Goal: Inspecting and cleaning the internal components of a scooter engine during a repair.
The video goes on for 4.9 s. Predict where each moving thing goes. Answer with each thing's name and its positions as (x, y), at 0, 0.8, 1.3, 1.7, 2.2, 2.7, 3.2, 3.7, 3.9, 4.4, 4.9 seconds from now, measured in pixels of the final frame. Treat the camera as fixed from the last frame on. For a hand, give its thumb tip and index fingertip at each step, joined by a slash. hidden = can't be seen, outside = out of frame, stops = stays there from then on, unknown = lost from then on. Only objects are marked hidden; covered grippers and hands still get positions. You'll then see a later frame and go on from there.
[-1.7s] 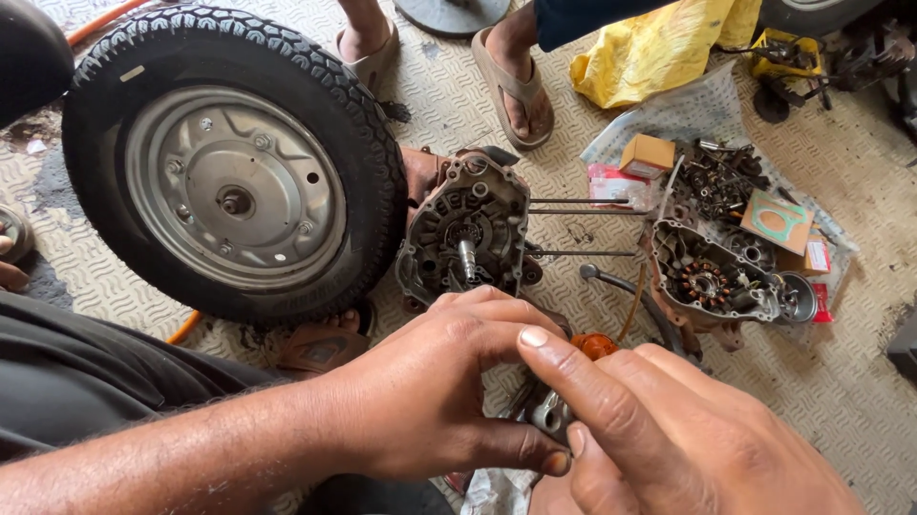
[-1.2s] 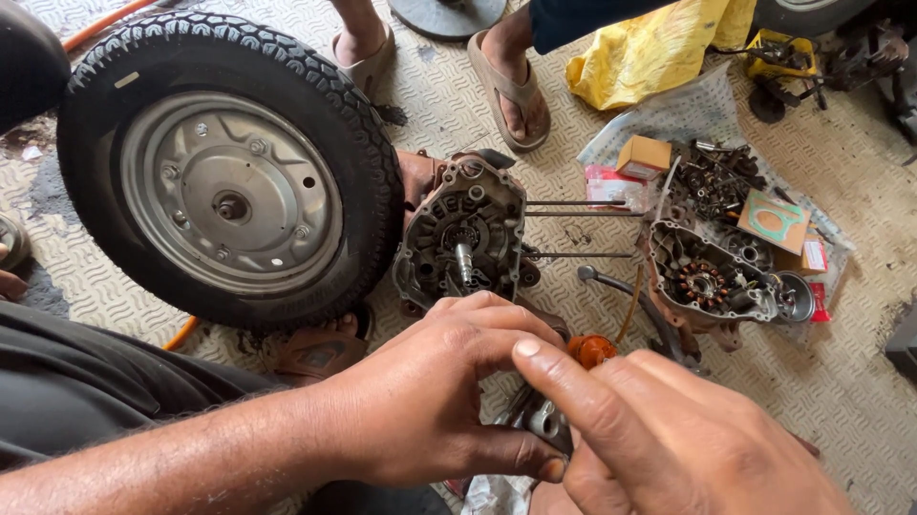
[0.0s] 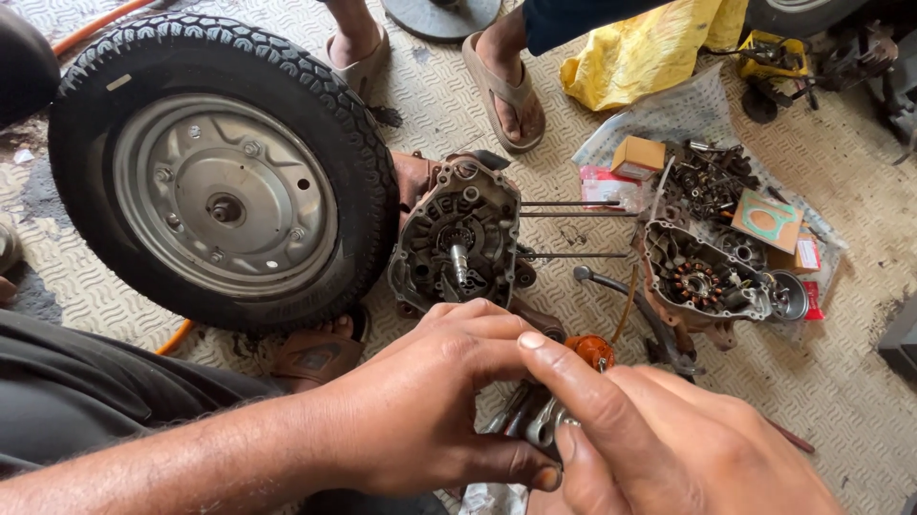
small grey metal oil pump: (549, 426) (536, 424) (538, 427) (540, 434) (534, 424) (531, 421) stops
left hand: (528, 481)/(558, 381) (525, 470)/(552, 379) (531, 476)/(553, 381) (528, 480)/(557, 383) (521, 477)/(554, 378) (525, 476)/(559, 378) (521, 476)/(549, 379) (532, 472)/(549, 369) (528, 471)/(544, 379) (524, 465)/(543, 377) (520, 462)/(543, 376)
right hand: (574, 441)/(536, 334) (564, 459)/(536, 346) (557, 465)/(527, 344) (568, 459)/(527, 345) (564, 441)/(532, 334) (565, 437)/(534, 332) (565, 437)/(530, 334) (563, 426)/(532, 328) (562, 437)/(516, 340) (557, 443)/(514, 356) (561, 436)/(521, 354)

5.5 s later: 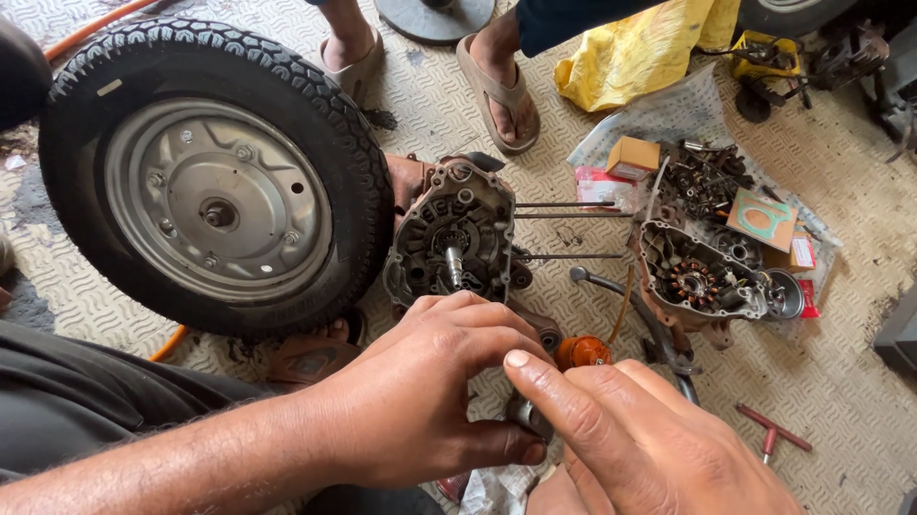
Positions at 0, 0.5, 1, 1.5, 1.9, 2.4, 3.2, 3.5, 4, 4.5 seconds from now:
right hand: (567, 447)/(529, 355) (562, 427)/(531, 352) (562, 427)/(537, 359) (564, 441)/(532, 365) (557, 423)/(550, 357) (560, 421)/(554, 358) (560, 431)/(536, 373) (571, 423)/(563, 361) (566, 427)/(550, 378) (567, 436)/(546, 366)

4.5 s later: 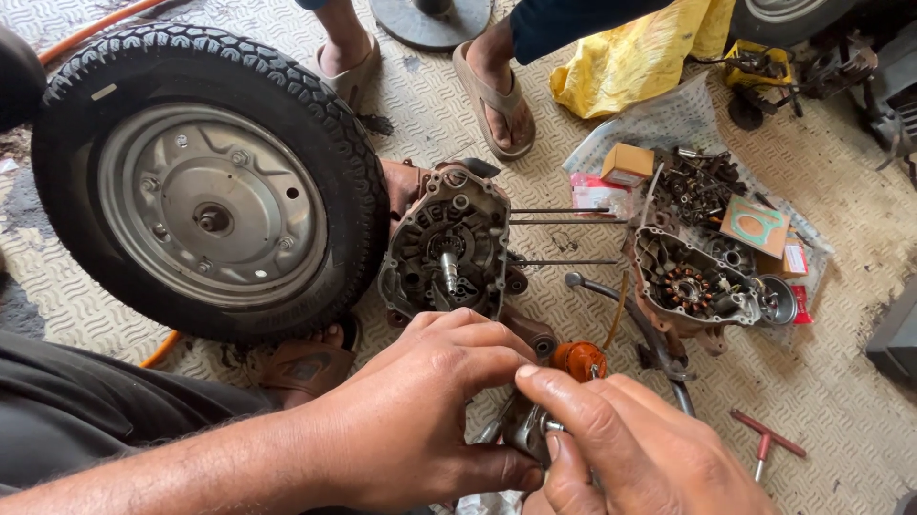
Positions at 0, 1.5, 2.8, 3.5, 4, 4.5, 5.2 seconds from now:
small grey metal oil pump: (534, 431) (530, 431) (532, 428) (537, 427) (535, 427) (534, 427) (531, 398)
left hand: (516, 478)/(537, 391) (517, 475)/(539, 392) (519, 484)/(540, 393) (522, 480)/(546, 382) (522, 478)/(545, 380) (524, 481)/(543, 383) (458, 426)/(485, 307)
right hand: (564, 445)/(542, 375) (541, 460)/(526, 361) (555, 446)/(536, 349) (561, 443)/(544, 336) (559, 444)/(537, 344) (558, 439)/(535, 345) (509, 429)/(505, 377)

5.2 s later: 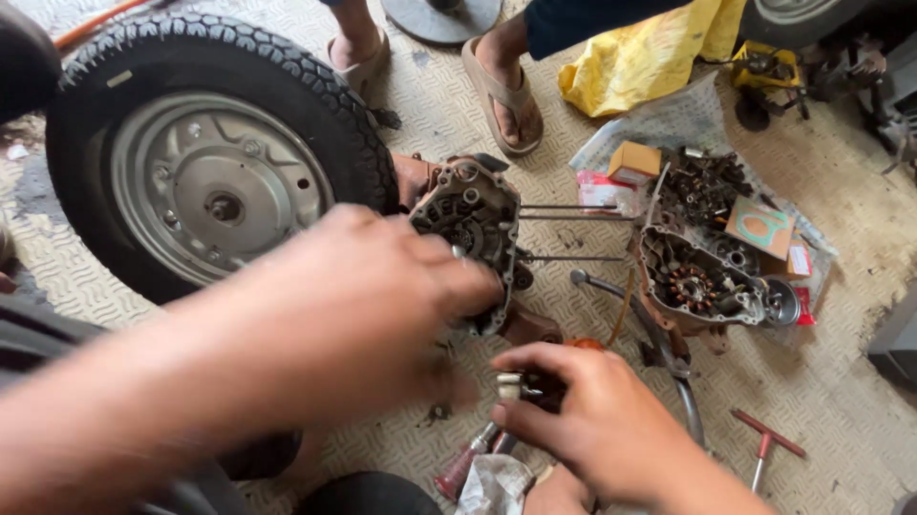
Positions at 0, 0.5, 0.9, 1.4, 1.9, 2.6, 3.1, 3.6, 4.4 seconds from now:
small grey metal oil pump: (524, 388) (472, 407) (446, 417) (489, 365) (506, 344) (493, 275) (473, 303) (482, 321) (495, 348)
white cleaning rag: (494, 486) (494, 486) (494, 486) (494, 486) (494, 486) (494, 486) (504, 399) (511, 325) (676, 363)
left hand: (450, 414)/(479, 295) (459, 403)/(474, 278) (421, 391)/(454, 293) (401, 393)/(443, 328) (453, 409)/(512, 295) (484, 279)/(506, 276) (469, 255)/(509, 318) (474, 315)/(529, 339) (493, 287)/(533, 352)
right hand: (502, 418)/(499, 367) (455, 392)/(459, 373) (445, 400)/(437, 385) (528, 330)/(491, 324) (559, 301)/(502, 294) unknown

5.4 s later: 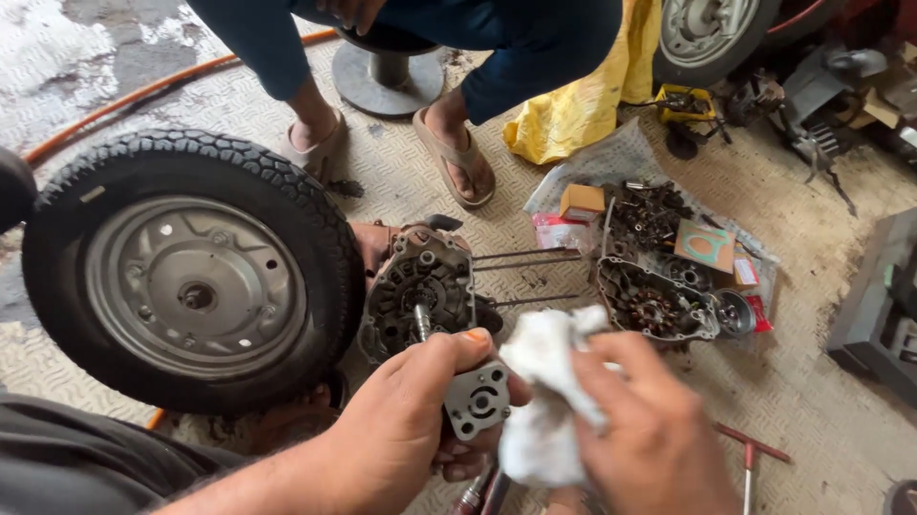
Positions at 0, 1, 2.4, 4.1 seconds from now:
small grey metal oil pump: (476, 401) (499, 372) hidden hidden
white cleaning rag: (549, 393) (494, 488) (509, 430) (504, 452)
left hand: (467, 340)/(495, 390) (487, 318)/(527, 361) (464, 324)/(547, 367) (470, 493)/(476, 459)
right hand: (571, 407)/(564, 353) (510, 505)/(497, 467) (510, 460)/(514, 375) (507, 493)/(500, 441)

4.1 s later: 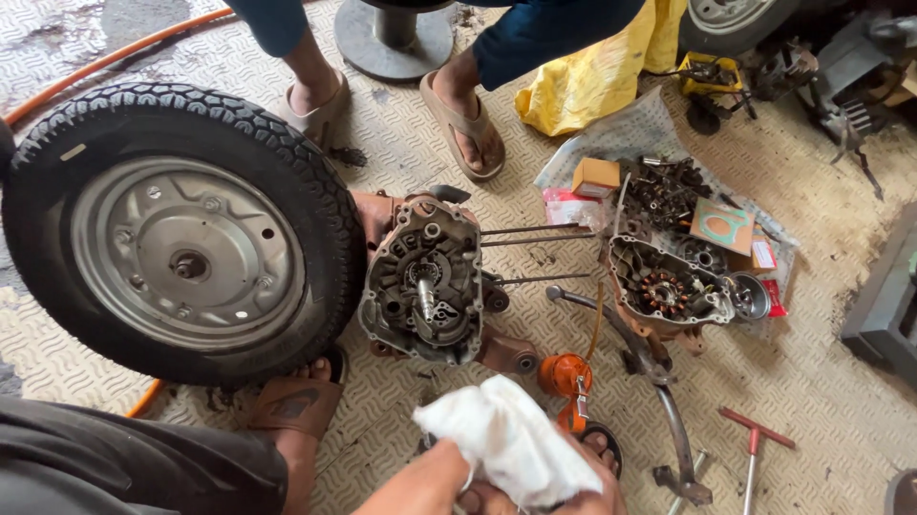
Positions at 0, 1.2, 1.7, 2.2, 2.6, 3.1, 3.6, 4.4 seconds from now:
small grey metal oil pump: hidden (461, 445) (451, 437) (466, 422) (470, 428) (477, 430) (480, 423) (500, 406)
left hand: (468, 477)/(475, 441) (465, 485)/(490, 447) (418, 426)/(520, 419) (493, 459)/(492, 444) (503, 455)/(491, 423) (454, 398)/(476, 449) (454, 408)/(462, 419) (497, 438)/(506, 397)

